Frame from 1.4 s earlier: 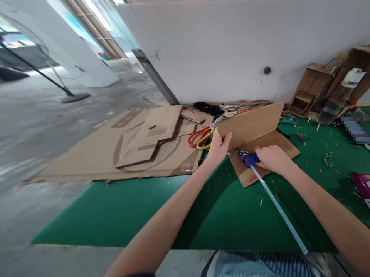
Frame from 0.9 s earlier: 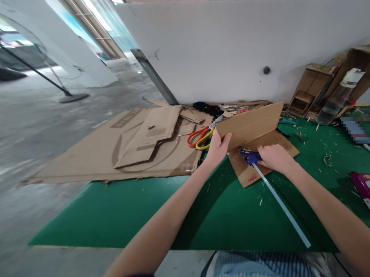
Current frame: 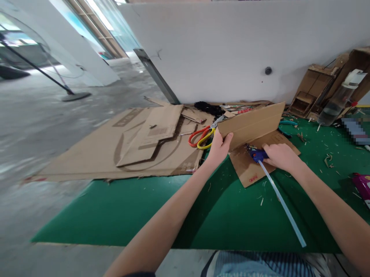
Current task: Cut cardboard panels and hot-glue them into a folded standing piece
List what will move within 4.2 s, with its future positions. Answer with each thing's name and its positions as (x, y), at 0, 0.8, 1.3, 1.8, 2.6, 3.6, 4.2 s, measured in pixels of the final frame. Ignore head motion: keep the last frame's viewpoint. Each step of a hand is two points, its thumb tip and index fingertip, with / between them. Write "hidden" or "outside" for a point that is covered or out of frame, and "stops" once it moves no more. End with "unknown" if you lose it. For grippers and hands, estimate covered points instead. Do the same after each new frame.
blue hot glue gun with glue stick: (258, 155) (256, 155) (260, 153) (262, 153) (258, 152) (264, 146) (271, 142)
right hand: (263, 158)/(266, 152) (260, 159)/(264, 152) (265, 155)/(269, 151) (267, 156)/(265, 148) (251, 159)/(262, 150) (259, 152)/(262, 136) (264, 147)/(268, 136)

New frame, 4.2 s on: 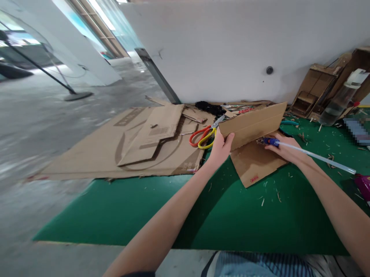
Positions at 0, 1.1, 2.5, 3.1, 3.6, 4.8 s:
blue hot glue gun with glue stick: (272, 142) (280, 138) (286, 134) (289, 133) (291, 132) (293, 133)
right hand: (266, 147)/(269, 136) (272, 143)/(273, 133) (278, 138)/(281, 132) (281, 136)/(285, 133) (283, 135)/(287, 137) (285, 135)/(289, 138)

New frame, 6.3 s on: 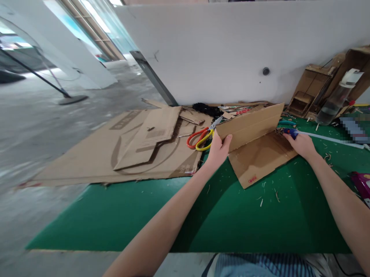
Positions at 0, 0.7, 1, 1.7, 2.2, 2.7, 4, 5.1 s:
blue hot glue gun with glue stick: (291, 133) (290, 133) (289, 136) (241, 165) (241, 165) (242, 163) (248, 161) (273, 152)
left hand: (230, 134)/(229, 125) (230, 133)/(228, 124) (230, 134)/(229, 124) (230, 134)/(228, 123) (230, 134)/(228, 123) (230, 134)/(229, 122) (230, 134)/(229, 122) (229, 140)/(228, 133)
right hand: (284, 135)/(290, 137) (283, 135)/(288, 139) (282, 137)/(288, 137) (239, 170)/(246, 160) (241, 166)/(246, 161) (241, 166)/(248, 159) (247, 163)/(250, 152) (265, 157)/(269, 145)

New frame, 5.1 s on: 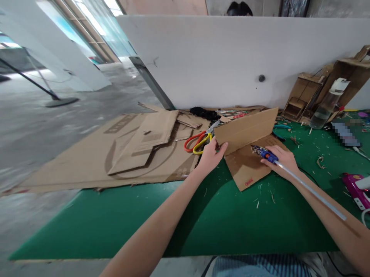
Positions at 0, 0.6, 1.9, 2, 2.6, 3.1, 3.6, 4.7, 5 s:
folded L-shaped cardboard piece: (249, 145) (249, 146) (250, 146) (250, 146) (249, 146) (246, 149) (238, 157) (255, 132) (251, 134)
blue hot glue gun with glue stick: (268, 155) (268, 154) (264, 151) (265, 152) (267, 153) (285, 143) (306, 135) stops
left hand: (226, 143)/(225, 137) (226, 144)/(226, 139) (227, 144)/(226, 140) (226, 144)/(226, 140) (226, 145)/(224, 138) (221, 141)/(213, 121) (214, 130)/(224, 110) (236, 84)/(236, 94) (230, 97)/(225, 99)
right hand: (261, 160)/(265, 149) (264, 158)/(270, 151) (264, 154)/(269, 150) (265, 154)/(269, 150) (263, 155)/(268, 145) (276, 145)/(279, 138) (297, 132)/(298, 135) (296, 130)/(298, 130) (296, 131)/(296, 132)

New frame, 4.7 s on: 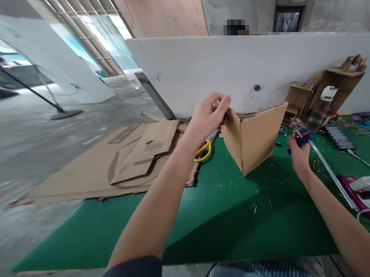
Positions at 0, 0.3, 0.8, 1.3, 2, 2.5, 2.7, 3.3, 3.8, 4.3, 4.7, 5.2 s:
folded L-shaped cardboard piece: (250, 138) (245, 141) (237, 141) stops
blue hot glue gun with glue stick: (301, 138) (301, 138) (292, 144) (278, 152) (271, 146) (272, 148) (271, 150) (272, 153) (271, 151) (271, 157) stops
left hand: (230, 97)/(231, 105) (224, 109)/(221, 110) (230, 116)/(220, 114) (233, 115)/(222, 112) (237, 114)/(225, 117) stops
right hand: (290, 135)/(292, 134) (290, 136)/(290, 137) (282, 143)/(285, 140) (268, 154)/(272, 151) (262, 145)/(268, 145) (265, 146)/(271, 149) (266, 148)/(270, 151) (264, 151)/(267, 148) (265, 149)/(268, 148) (271, 155)/(271, 157) stops

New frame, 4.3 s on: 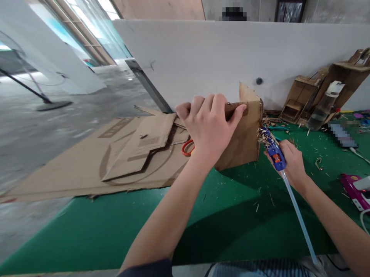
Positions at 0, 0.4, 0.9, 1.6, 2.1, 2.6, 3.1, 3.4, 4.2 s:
blue hot glue gun with glue stick: (275, 155) (277, 158) (276, 157) (276, 161) (275, 162) (276, 164) (275, 165) (275, 166) (275, 163)
right hand: (275, 153)/(275, 155) (276, 156)/(276, 157) (276, 154)/(276, 155) (275, 159)/(273, 153) (275, 158)/(272, 154) (274, 161)/(274, 157) (274, 162)/(274, 160) (274, 164)/(275, 163) (275, 161)/(271, 155)

